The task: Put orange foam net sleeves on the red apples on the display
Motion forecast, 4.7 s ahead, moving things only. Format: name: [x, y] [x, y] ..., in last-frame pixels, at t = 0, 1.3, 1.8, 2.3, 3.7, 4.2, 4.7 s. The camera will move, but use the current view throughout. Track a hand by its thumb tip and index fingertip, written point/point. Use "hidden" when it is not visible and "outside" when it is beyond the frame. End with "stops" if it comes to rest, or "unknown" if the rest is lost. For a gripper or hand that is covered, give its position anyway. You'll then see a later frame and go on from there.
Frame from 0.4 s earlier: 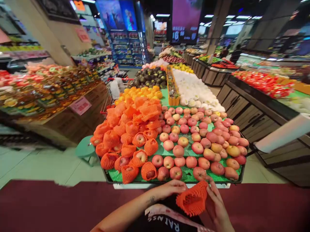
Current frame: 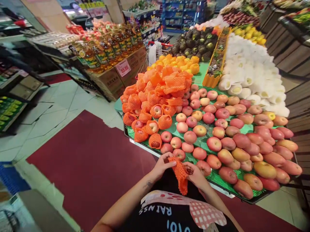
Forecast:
orange foam net sleeve: [180, 174] [182, 159] [179, 158] [173, 153] hidden [180, 157] [180, 158]
red apple: [179, 155] hidden [173, 153] [171, 151] hidden [180, 157] [180, 158]
right hand: [179, 176]/[181, 168] [186, 156]/[184, 154] unknown

